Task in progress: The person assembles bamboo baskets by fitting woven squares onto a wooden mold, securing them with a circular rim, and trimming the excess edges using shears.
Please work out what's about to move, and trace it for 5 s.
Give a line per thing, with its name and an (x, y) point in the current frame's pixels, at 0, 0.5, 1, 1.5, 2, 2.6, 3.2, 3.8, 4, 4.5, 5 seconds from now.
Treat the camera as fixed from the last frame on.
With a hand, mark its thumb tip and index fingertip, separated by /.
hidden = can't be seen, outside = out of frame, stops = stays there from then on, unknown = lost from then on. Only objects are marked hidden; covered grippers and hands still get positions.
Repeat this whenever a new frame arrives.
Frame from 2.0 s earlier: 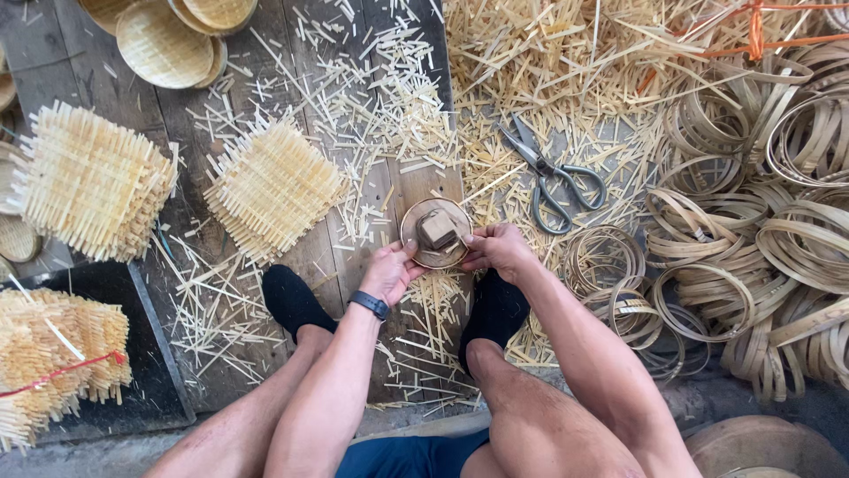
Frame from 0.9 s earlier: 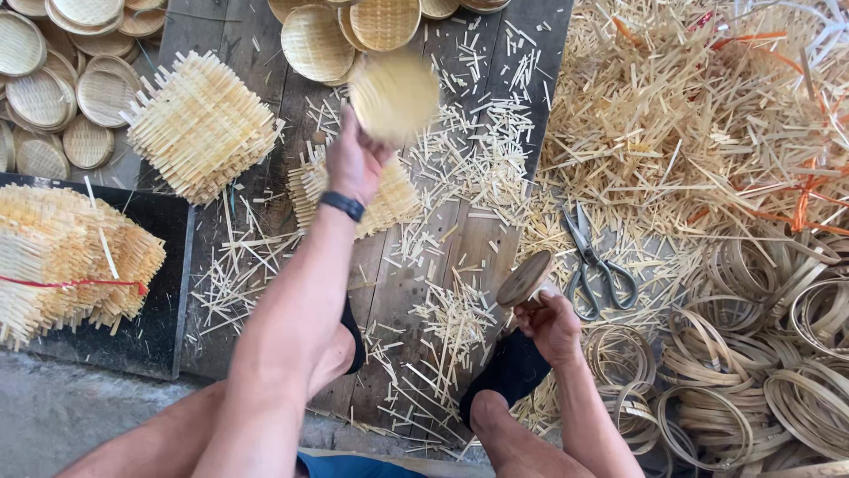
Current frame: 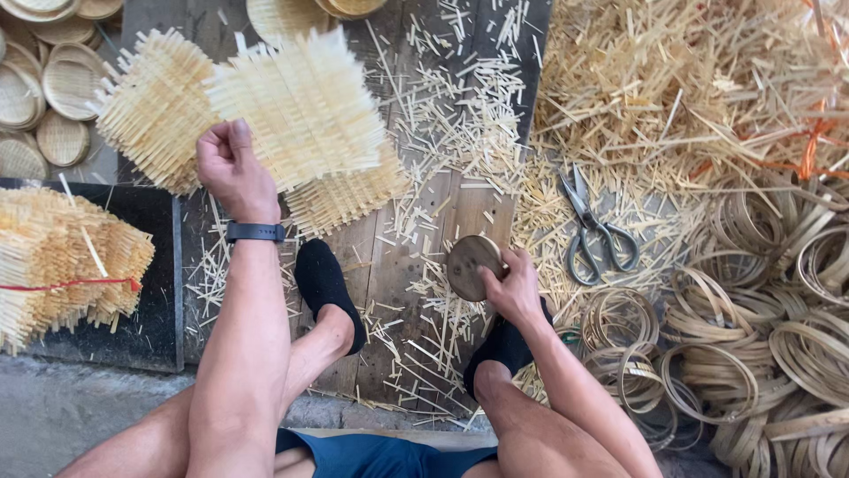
round wooden mold with square handle: (474, 267) (459, 250) hidden hidden hidden hidden hidden hidden hidden hidden hidden
woven bamboo piece: (297, 109) (375, 162) (468, 248) (459, 246) (461, 238) (468, 235) (475, 261) stops
thin bamboo rim ring: hidden hidden hidden hidden hidden (635, 319) (667, 301) (704, 324) (650, 352) (567, 428) (520, 275)
left hand: (242, 123)/(239, 130) (324, 159)/(317, 160) (433, 244)/(412, 222) (429, 247)/(423, 236) (429, 241)/(421, 228) (428, 222)/(395, 198) (585, 347)/(597, 347) (629, 407)/(717, 421) (631, 406)/(663, 382) (579, 270)/(555, 353) (462, 213)/(481, 233)
right hand: (479, 270)/(495, 257) (492, 246)/(492, 243) (490, 259)/(501, 243) (485, 259)/(497, 249) (488, 251)/(497, 246) (614, 337)/(616, 341) (646, 314)/(652, 317) (718, 370)/(711, 354) (700, 466)/(738, 456) (596, 363)/(575, 355) (608, 261)/(572, 276)

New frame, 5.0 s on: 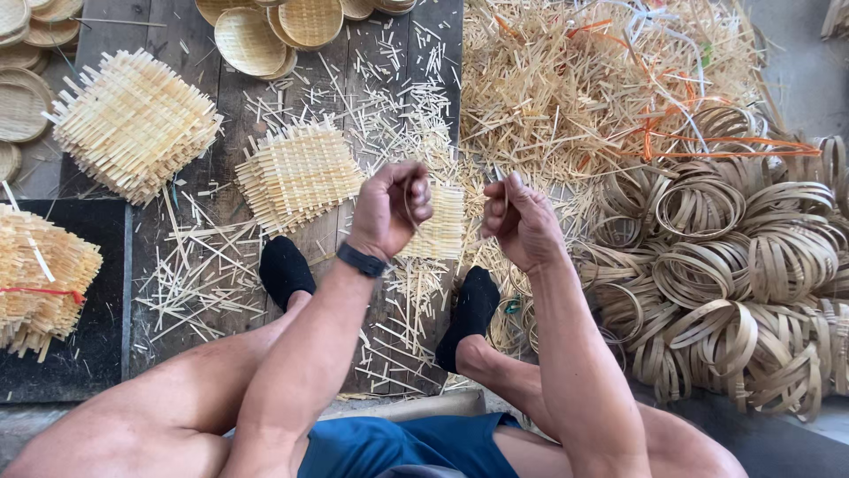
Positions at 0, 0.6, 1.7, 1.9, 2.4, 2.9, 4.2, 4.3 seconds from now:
woven bamboo piece: (435, 222) (435, 222) (435, 222) (435, 222) (435, 222) (427, 209) (428, 208) (435, 195)
thin bamboo rim ring: (455, 199) (432, 202) (413, 223) (413, 223) (415, 223) (422, 226) (418, 224) (424, 207)
left hand: (407, 157)/(422, 174) (410, 171)/(409, 189) (385, 217)/(380, 215) (386, 219)/(380, 216) (389, 217)/(380, 218) (431, 203)/(431, 191) (425, 209)/(421, 188) (424, 204)/(421, 178)
right hand: (511, 174)/(491, 193) (466, 186)/(462, 208) (443, 218)/(447, 214) (445, 218)/(448, 214) (444, 222)/(448, 219) (413, 246)/(405, 263) (511, 189)/(509, 199) (561, 181)/(569, 187)

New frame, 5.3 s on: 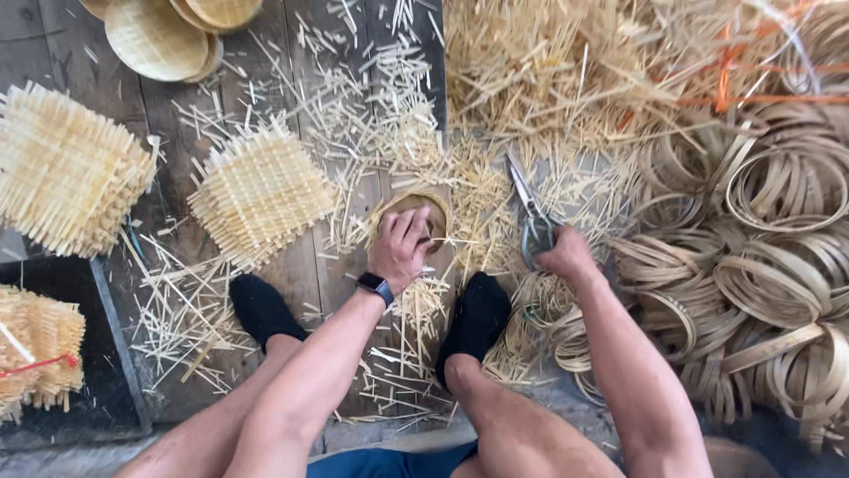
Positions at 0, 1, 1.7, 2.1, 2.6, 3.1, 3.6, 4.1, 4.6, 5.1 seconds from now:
round wooden mold with square handle: (417, 223) (429, 236) (417, 234) (423, 240) (426, 251) (425, 235) (417, 224) (419, 217) stops
woven bamboo piece: (411, 222) (425, 230) (414, 229) (421, 229) (426, 234) (423, 221) (415, 215) (418, 210) (421, 212) (423, 216)
thin bamboo rim ring: (411, 223) (428, 236) (416, 234) (422, 234) (426, 238) (424, 227) (415, 220) (418, 214) stops
metal shears: (533, 212) (536, 205) (527, 207) (536, 205) (536, 205) (536, 205) (528, 213) (504, 228) (498, 219) (496, 215)
left hand: (431, 233)/(429, 196) (407, 240)/(392, 244) (445, 253)/(413, 215) (407, 228)/(391, 208) (404, 245)/(405, 222) (405, 219)/(389, 193) (414, 244)/(422, 213) (436, 232)/(412, 205) (430, 231)/(408, 201) (425, 240)/(425, 207)
right hand: (543, 250)/(560, 226) (455, 236)/(460, 238) (520, 244)/(548, 216) (445, 237)/(455, 213) (455, 242)/(457, 231) (449, 235)/(458, 223) (528, 251)/(553, 225) (500, 245)/(526, 230) (520, 230)/(535, 224) (513, 233)/(537, 213)

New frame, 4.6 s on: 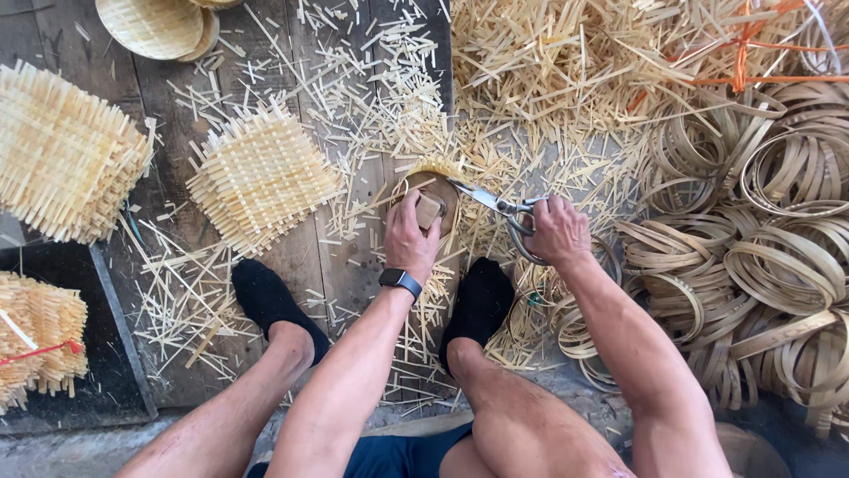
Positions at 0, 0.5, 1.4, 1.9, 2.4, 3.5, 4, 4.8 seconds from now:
round wooden mold with square handle: (428, 204) (430, 209) (428, 212) (433, 216) (433, 223) (432, 228) (434, 225) (438, 237)
woven bamboo piece: (427, 200) (428, 205) (425, 209) (431, 215) (430, 221) (429, 226) (432, 225) (435, 237)
thin bamboo rim ring: (427, 203) (428, 208) (425, 212) (431, 217) (430, 222) (429, 226) (432, 225) (435, 237)
metal shears: (505, 207) (503, 203) (495, 202) (484, 204) (486, 205) (487, 204) (510, 198) (535, 151)
left hand: (437, 220)/(414, 189) (432, 228)/(431, 195) (432, 231)/(432, 196) (447, 235)/(445, 200) (444, 242)/(438, 208) (427, 251)/(452, 237) (432, 251)/(452, 232) (408, 236)/(400, 226)
right hand: (528, 218)/(543, 212) (521, 221)/(546, 201) (505, 220)/(537, 198) (494, 222)/(523, 199) (499, 225)/(525, 201) (518, 212)/(530, 199) (521, 219)/(550, 194) (466, 225)/(464, 222)

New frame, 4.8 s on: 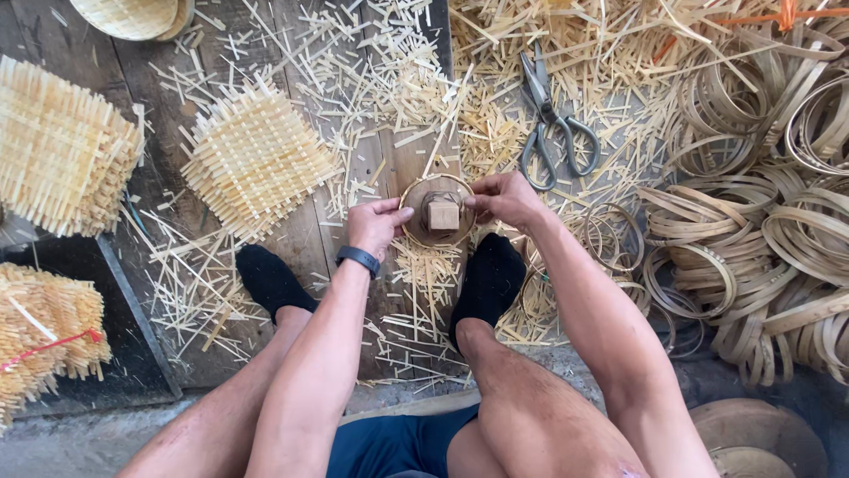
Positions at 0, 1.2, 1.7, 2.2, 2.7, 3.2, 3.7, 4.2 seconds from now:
round wooden mold with square handle: (440, 212) (425, 219) (435, 209) (502, 193) (503, 190) (414, 195) (413, 180) hidden
woven bamboo piece: (438, 211) (424, 219) (407, 211) (396, 210) outside stops
thin bamboo rim ring: (438, 211) (424, 219) (407, 211) (396, 210) outside stops
woven bamboo piece: (257, 161) (257, 161) (257, 161) (257, 161) (257, 161) (257, 161) (241, 142) (379, 165)
left hand: (409, 211)/(401, 201) (405, 232)/(408, 231) (372, 211)/(389, 231) (363, 211)/(369, 207) outside (398, 180)/(392, 171) (283, 185)/(265, 152) (394, 218)/(396, 207)
right hand: (469, 199)/(467, 195) (450, 211)/(464, 207) (453, 211)/(445, 202) (533, 200)/(517, 196) (533, 196)/(522, 197) (441, 187)/(429, 185) (433, 191)/(429, 188) (465, 175)/(449, 174)

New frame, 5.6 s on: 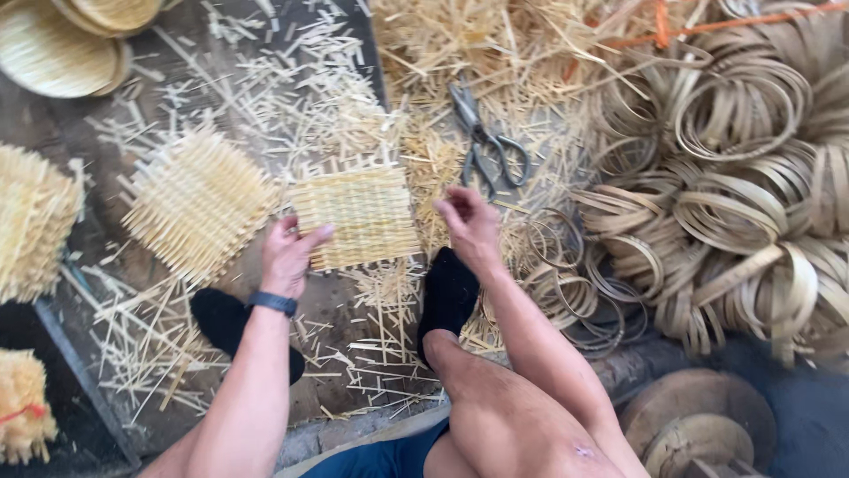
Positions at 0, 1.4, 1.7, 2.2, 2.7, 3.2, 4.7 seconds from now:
thin bamboo rim ring: hidden (423, 302) (426, 312) (405, 258) (366, 226) (357, 205) (369, 208)
left hand: (328, 230)/(307, 213) (372, 191)/(401, 247) (354, 203)/(387, 265) (340, 209)/(350, 234) (329, 214)/(328, 243) (317, 204)/(311, 201) (332, 210)/(326, 205)
right hand: (435, 205)/(446, 193) (416, 264)/(398, 246) (406, 261)/(391, 245) (453, 206)/(445, 236) (388, 189)/(421, 213) (398, 203)/(401, 191) (400, 199)/(404, 194)

